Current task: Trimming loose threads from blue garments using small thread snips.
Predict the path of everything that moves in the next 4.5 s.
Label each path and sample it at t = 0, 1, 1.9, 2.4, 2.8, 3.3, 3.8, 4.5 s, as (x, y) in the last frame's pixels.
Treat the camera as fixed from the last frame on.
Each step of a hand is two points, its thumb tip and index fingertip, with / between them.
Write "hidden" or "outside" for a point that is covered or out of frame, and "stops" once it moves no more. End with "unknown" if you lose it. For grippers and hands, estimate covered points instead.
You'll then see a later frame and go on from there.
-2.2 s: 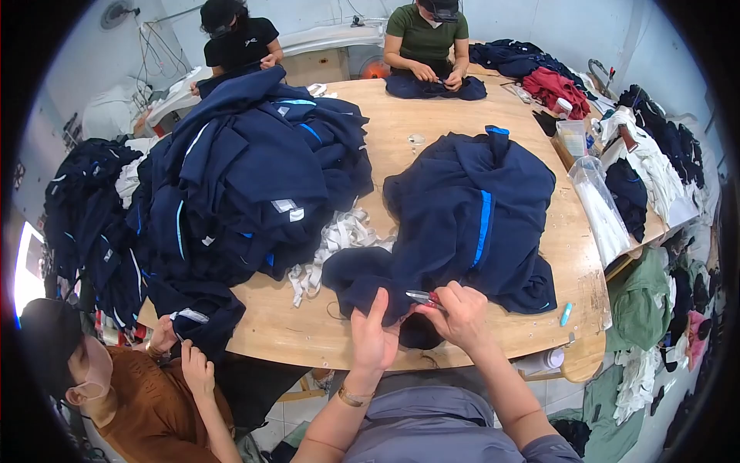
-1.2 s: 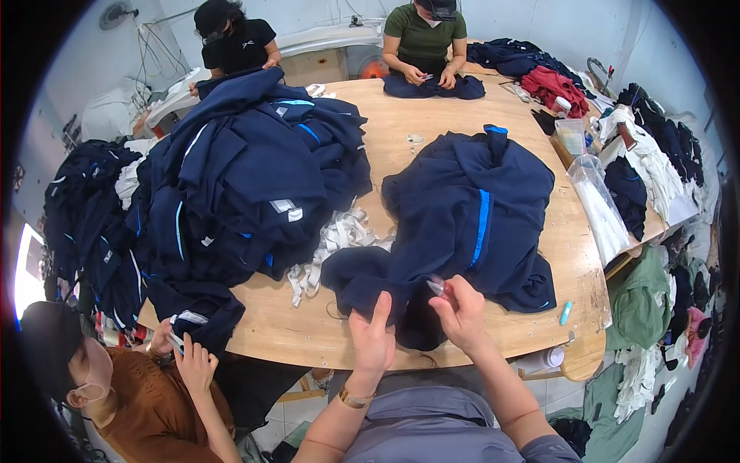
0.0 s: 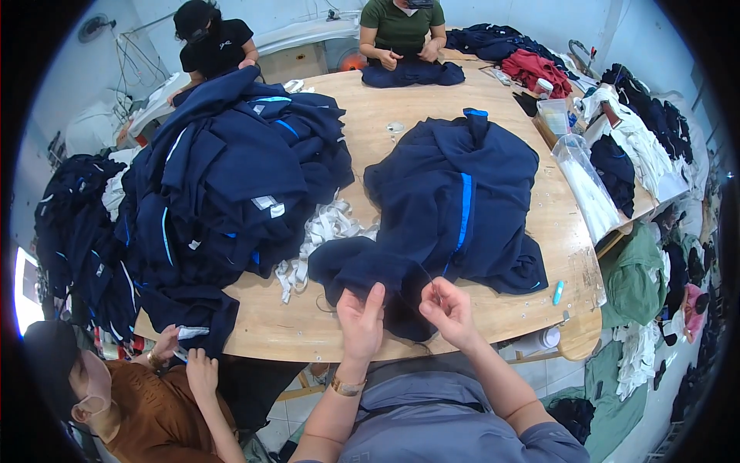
red-handled thread snips: (432, 282) (419, 289) (440, 281) (418, 290) (419, 289) (401, 292) (435, 265) (411, 291)
right hand: (418, 304)/(425, 305) (408, 302)/(429, 292) (421, 295)/(439, 286) (409, 303)/(428, 290) (409, 303)/(427, 290) (401, 290)/(403, 276) (413, 280)/(414, 280) (402, 303)/(422, 296)

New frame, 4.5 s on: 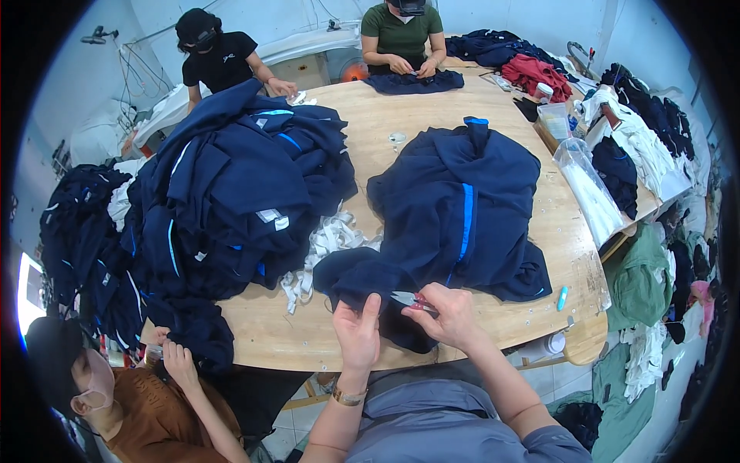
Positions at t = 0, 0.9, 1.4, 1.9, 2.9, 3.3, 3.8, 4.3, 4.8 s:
red-handled thread snips: (414, 301) (434, 275) (444, 261) (422, 270) (475, 256) (452, 257) (436, 258) (436, 284) (439, 269)
navy garment with blue trim: (370, 282) (376, 283) (380, 285) (376, 283) (401, 286) (395, 290) (398, 302) (391, 304) (385, 301)
left hand: (376, 296)/(370, 283) (385, 301)/(385, 288) (371, 305)/(369, 283) (373, 294)/(359, 276) (417, 319)/(412, 337) (424, 285)/(416, 262) (405, 287)/(414, 291) (395, 278)/(409, 289) (416, 309)/(418, 284)
right hand: (405, 312)/(425, 305) (418, 288)/(416, 286) (425, 266)/(417, 265) (401, 288)/(410, 271) (469, 260)/(447, 256) (438, 262)/(431, 273) (432, 267)/(422, 278) (426, 282)/(428, 290) (431, 282)/(428, 293)

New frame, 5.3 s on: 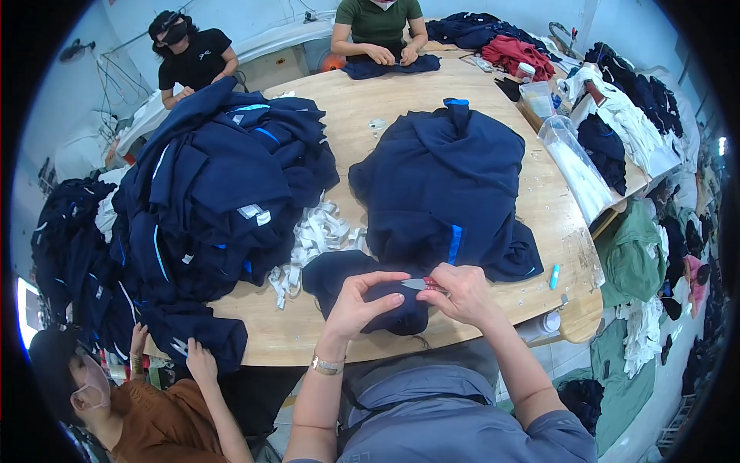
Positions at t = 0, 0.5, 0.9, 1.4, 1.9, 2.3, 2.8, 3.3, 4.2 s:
red-handled thread snips: (424, 284) (428, 280) (425, 282) (420, 282) (446, 264) (422, 257) (469, 240) (441, 225) hidden
navy garment with blue trim: (370, 292) (371, 290) (371, 289) (372, 289) (374, 280) (360, 284) (372, 262) (369, 277) (386, 239)
left hand: (403, 300)/(407, 278) (401, 300)/(406, 279) (403, 298)/(409, 278) (402, 299)/(407, 279) (354, 270)/(352, 289) (374, 287)/(402, 309) (368, 275)/(388, 280) (397, 288)/(408, 293) (344, 218)/(362, 210)
right hand: (419, 297)/(437, 287) (422, 295)/(442, 283) (421, 298)/(440, 284) (417, 295)/(436, 283) (429, 268)/(439, 278) (405, 282)/(417, 276) (432, 267)/(453, 260) (418, 262)/(438, 242) (464, 219)/(452, 214)

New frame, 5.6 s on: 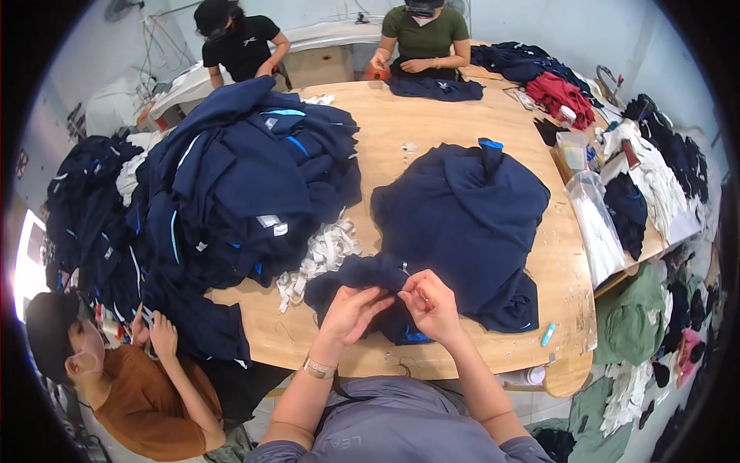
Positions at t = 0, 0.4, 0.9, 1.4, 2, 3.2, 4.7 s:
red-handled thread snips: (421, 297) (441, 290) (468, 280) (471, 250) (472, 248) (425, 315) (434, 290)
navy garment with blue trim: (372, 287) (356, 285) (361, 288) (369, 288) (377, 296) (374, 292) (373, 300)
left hand: (379, 290)/(385, 283) (382, 285)/(382, 276) (374, 274)/(372, 262) (404, 299)/(389, 284) (419, 300)/(408, 271) (403, 298)/(394, 299) (347, 299)/(357, 323)
right hand: (403, 293)/(418, 302) (399, 294)/(418, 303) (423, 291)/(447, 301) (430, 266)/(453, 278) (436, 262)/(458, 275) (420, 322)/(439, 326) (416, 301)/(430, 301)

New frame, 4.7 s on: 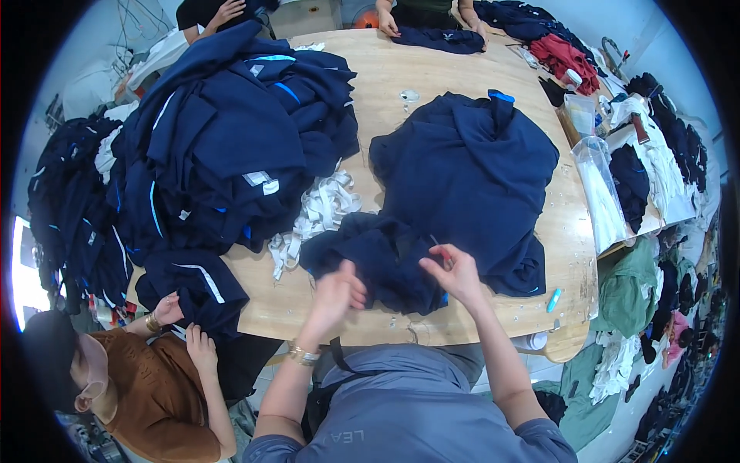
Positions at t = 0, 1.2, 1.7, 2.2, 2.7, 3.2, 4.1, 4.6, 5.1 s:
red-handled thread snips: (442, 250) (418, 294) (442, 273) (447, 257) (434, 266) (430, 266) (429, 265) (442, 259) (479, 232)
left hand: (348, 262)/(360, 287) (376, 236)/(402, 240) (399, 264)/(403, 241) (400, 266)/(410, 246) (402, 269)/(412, 247) (412, 273)/(413, 255) (411, 276)/(412, 259) (416, 283)/(417, 260) (384, 253)/(410, 252)
right hand: (423, 262)/(437, 261) (414, 287)/(403, 276) (424, 291)/(439, 284) (432, 267)/(448, 268) (422, 277)/(446, 275) (423, 278)/(448, 277) (422, 277)/(448, 276) (429, 269)/(451, 267) (445, 262)/(468, 255)

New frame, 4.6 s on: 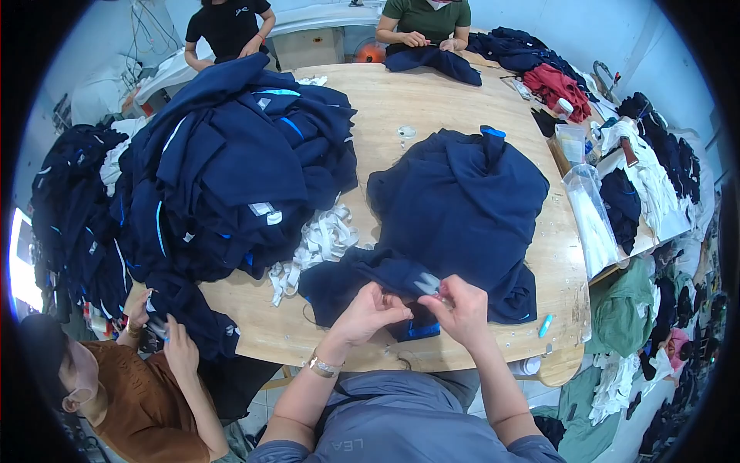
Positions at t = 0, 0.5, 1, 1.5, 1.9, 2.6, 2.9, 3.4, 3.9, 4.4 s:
red-handled thread snips: (435, 288) (470, 263) (467, 267) (446, 264) (461, 263) (413, 280) (419, 273) (401, 267) (420, 241) (433, 247)
navy garment with blue trim: (368, 280) (376, 287) (385, 286) (370, 283) (362, 284) (360, 287) (360, 288) (365, 315) (385, 309) (382, 314)
left hand: (410, 311)/(411, 289) (379, 283)/(404, 281) (375, 264)/(385, 279) (377, 270)/(394, 274) (369, 267)/(388, 270) (374, 269)/(394, 268) (364, 271)/(388, 268) (336, 264)/(381, 269) (384, 304)/(378, 260) (380, 290)/(377, 283)
right hand: (422, 298)/(443, 296) (437, 291)/(459, 284) (441, 290)/(461, 284) (422, 273)/(432, 261) (422, 292)/(447, 288) (403, 290)/(428, 290) (411, 284)/(431, 285) (384, 301)/(399, 275) (418, 271)/(415, 257) (402, 272)/(428, 265)

